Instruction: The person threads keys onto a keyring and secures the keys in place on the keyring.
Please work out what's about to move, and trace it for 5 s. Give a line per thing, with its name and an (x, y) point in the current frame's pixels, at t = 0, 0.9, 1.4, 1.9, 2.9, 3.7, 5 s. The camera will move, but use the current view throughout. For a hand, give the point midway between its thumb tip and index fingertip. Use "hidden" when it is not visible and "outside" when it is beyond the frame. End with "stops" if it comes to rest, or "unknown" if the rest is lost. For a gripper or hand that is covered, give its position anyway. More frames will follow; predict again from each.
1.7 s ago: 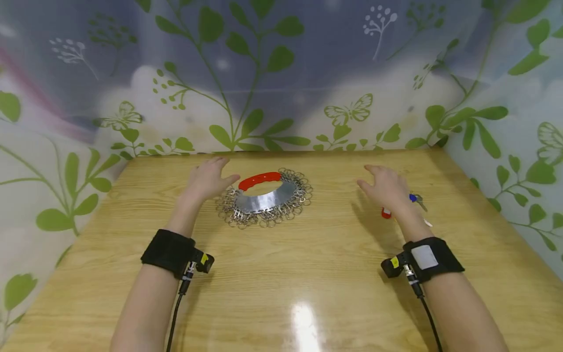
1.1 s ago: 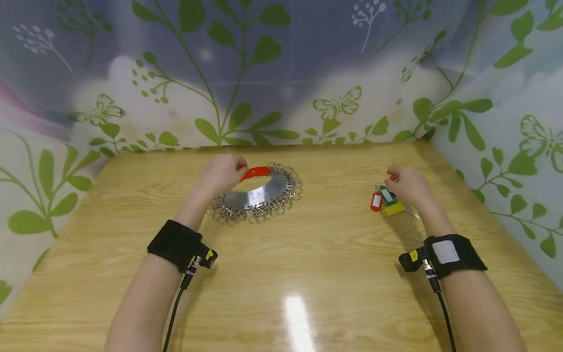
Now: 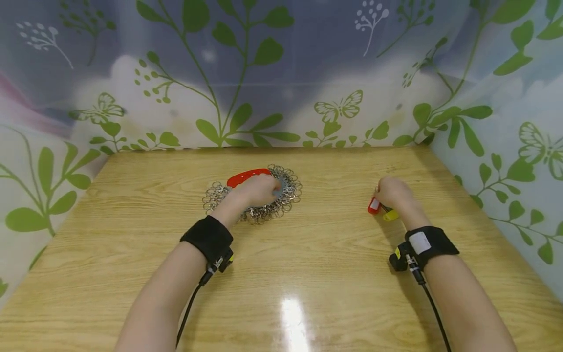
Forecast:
key with red tag: (374, 205) (359, 197) (344, 196) (351, 199) (347, 199) (325, 199) (320, 200)
left hand: (278, 196) (293, 201) (296, 202) (299, 202) (294, 199) (283, 186) (278, 187)
right hand: (375, 196) (354, 185) (343, 184) (350, 187) (345, 186) (323, 186) (307, 187)

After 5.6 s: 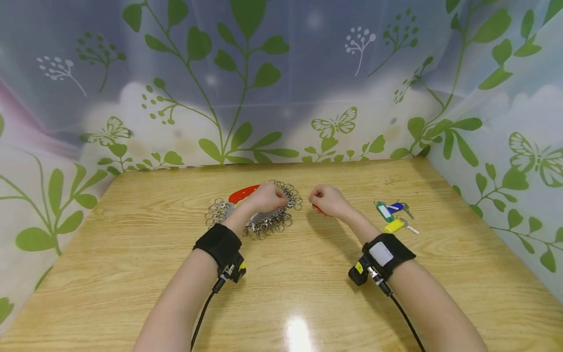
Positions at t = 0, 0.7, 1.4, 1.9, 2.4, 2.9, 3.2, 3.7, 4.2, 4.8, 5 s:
key with red tag: (319, 210) (317, 208) (316, 214) (316, 218) (301, 214) (296, 214) stops
right hand: (309, 199) (310, 198) (310, 199) (303, 209) (296, 201) stops

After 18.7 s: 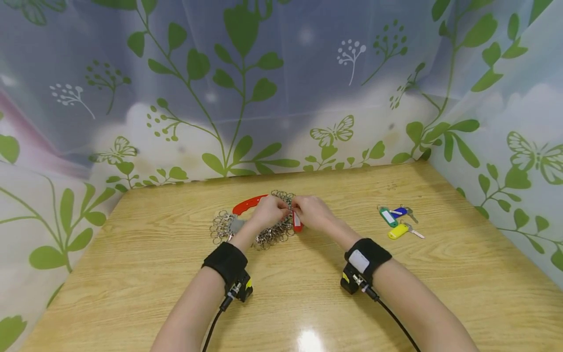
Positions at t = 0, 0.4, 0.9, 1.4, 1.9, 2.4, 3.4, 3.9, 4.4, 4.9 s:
key with red tag: (297, 222) (298, 222) (296, 223) (296, 224) (296, 225) (297, 224) (295, 224) (299, 222) (307, 218) (318, 221)
right hand: (293, 207) (293, 209) (293, 208) (295, 208) (293, 209) (292, 211) (294, 209) (298, 208) (302, 206) (312, 210)

